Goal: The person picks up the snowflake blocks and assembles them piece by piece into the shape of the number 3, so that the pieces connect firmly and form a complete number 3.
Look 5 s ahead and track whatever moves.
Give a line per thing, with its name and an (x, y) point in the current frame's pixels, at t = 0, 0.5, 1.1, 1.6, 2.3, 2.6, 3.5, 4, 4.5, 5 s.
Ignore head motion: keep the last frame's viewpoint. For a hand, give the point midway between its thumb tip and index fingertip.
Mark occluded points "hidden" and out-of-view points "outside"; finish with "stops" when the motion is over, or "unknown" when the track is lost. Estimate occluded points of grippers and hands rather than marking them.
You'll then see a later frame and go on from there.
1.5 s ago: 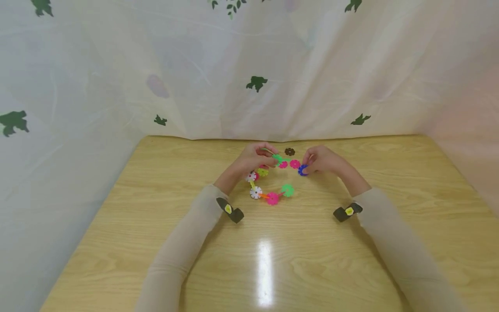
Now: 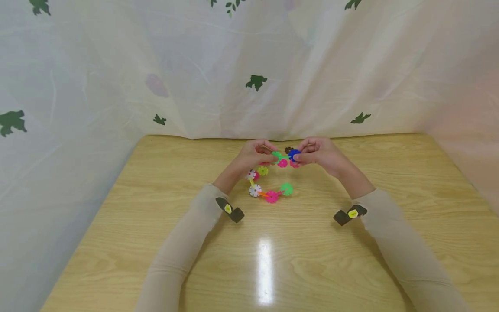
multicolored snowflake block chain: (253, 177) (253, 176) (250, 176) (248, 173) (243, 174) (246, 166) (246, 148) (249, 148) (252, 150) (254, 151)
blue snowflake block: (294, 156) (293, 155) (293, 161) (293, 165) (281, 167) (279, 164) (260, 176) (256, 181) (257, 183) (258, 185)
left hand: (279, 156) (279, 155) (279, 158) (270, 144) (252, 154) (251, 156) (254, 160) (252, 163) (255, 165) (256, 167)
right hand: (297, 155) (296, 154) (295, 159) (295, 163) (284, 166) (282, 162) (269, 175) (269, 168) (264, 172) (269, 163)

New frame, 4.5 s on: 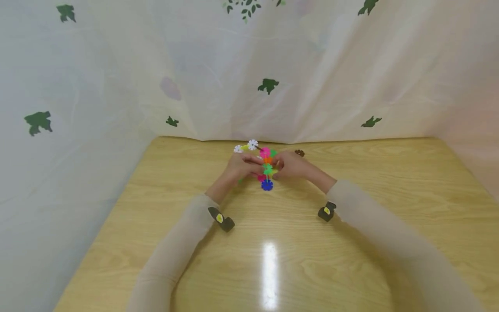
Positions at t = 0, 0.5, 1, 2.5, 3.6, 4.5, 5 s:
yellow snowflake block: (274, 173) (278, 167) stops
pink snowflake block: hidden hidden hidden hidden (304, 165) (301, 162) (288, 159)
right hand: (274, 174) (279, 165) (277, 162) (276, 165) (299, 159) (301, 160) (287, 158)

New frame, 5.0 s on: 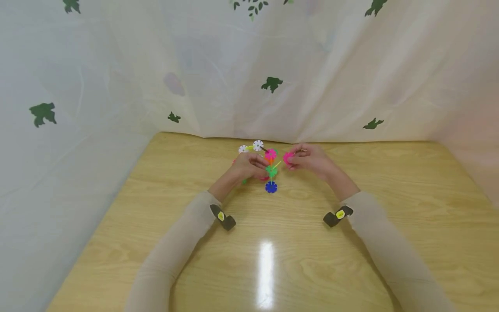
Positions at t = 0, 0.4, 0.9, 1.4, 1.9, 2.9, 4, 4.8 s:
multicolored snowflake block chain: (267, 154) (268, 155) (269, 155) (271, 154) (270, 154) (269, 153) (267, 162) (261, 171)
blue snowflake block: (271, 187) (271, 188) (272, 188) (270, 188) (270, 187) (270, 186) (284, 192) (283, 195)
yellow snowflake block: (277, 164) (277, 164) (279, 165) (279, 166) (278, 166) (278, 165) (280, 170) (275, 174)
pink snowflake block: (289, 159) (287, 159) (286, 159) (285, 160) (285, 161) (285, 160) (283, 160) (277, 164)
left hand: (269, 171) (269, 171) (270, 171) (270, 171) (270, 170) (270, 170) (271, 152) (274, 162)

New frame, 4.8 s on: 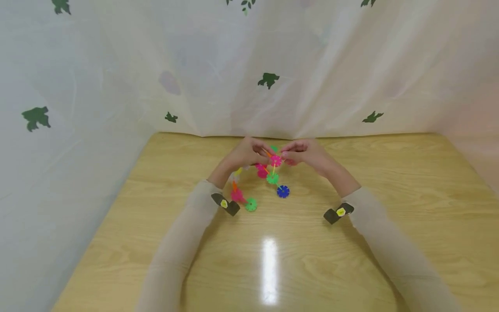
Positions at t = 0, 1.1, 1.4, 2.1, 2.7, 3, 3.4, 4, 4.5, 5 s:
right hand: (283, 154) (293, 167) (293, 161) (288, 155) (286, 157) (286, 157) (286, 158) (284, 159) (300, 145) (303, 149)

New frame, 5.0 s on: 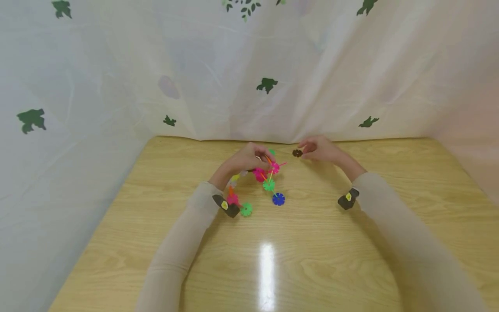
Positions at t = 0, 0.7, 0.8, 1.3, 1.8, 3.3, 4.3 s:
brown snowflake block: (297, 153) (299, 155) (300, 157) (295, 163) (290, 156) (287, 158) (285, 158)
right hand: (301, 152) (299, 157) (300, 158) (295, 162) (291, 154) (288, 156) (287, 156)

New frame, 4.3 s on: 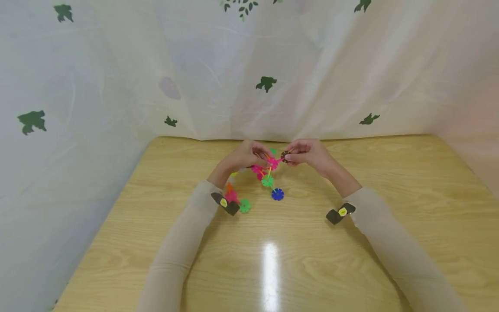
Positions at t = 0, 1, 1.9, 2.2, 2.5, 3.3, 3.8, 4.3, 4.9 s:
multicolored snowflake block chain: (256, 170) (240, 164) (239, 164) (243, 164) (249, 165) (257, 168) (258, 169) (259, 171) (263, 177)
blue snowflake block: (278, 194) (261, 187) (259, 188) (266, 187) (275, 186) (285, 187) (286, 188) (288, 190) (292, 195)
yellow snowflake block: (270, 172) (252, 167) (251, 167) (256, 166) (263, 167) (271, 169) (272, 170) (273, 172) (276, 177)
pink snowflake block: (273, 163) (255, 159) (254, 159) (259, 158) (264, 158) (271, 160) (272, 161) (273, 164) (273, 168)
pink snowflake block: (280, 159) (261, 155) (261, 156) (265, 155) (270, 154) (276, 155) (277, 156) (278, 157) (277, 161)
brown snowflake block: (285, 157) (268, 151) (267, 152) (271, 150) (276, 149) (281, 150) (283, 150) (283, 151) (281, 155)
pink snowflake block: (260, 177) (260, 177) (272, 179) (283, 176) (292, 163) (294, 150) stops
left hand: (272, 163) (254, 158) (253, 157) (258, 158) (263, 158) (269, 161) (270, 161) (273, 162) (276, 159)
right hand: (287, 154) (272, 173) (274, 180) (285, 177) (293, 163) (296, 150) (294, 150) (292, 151) (290, 153)

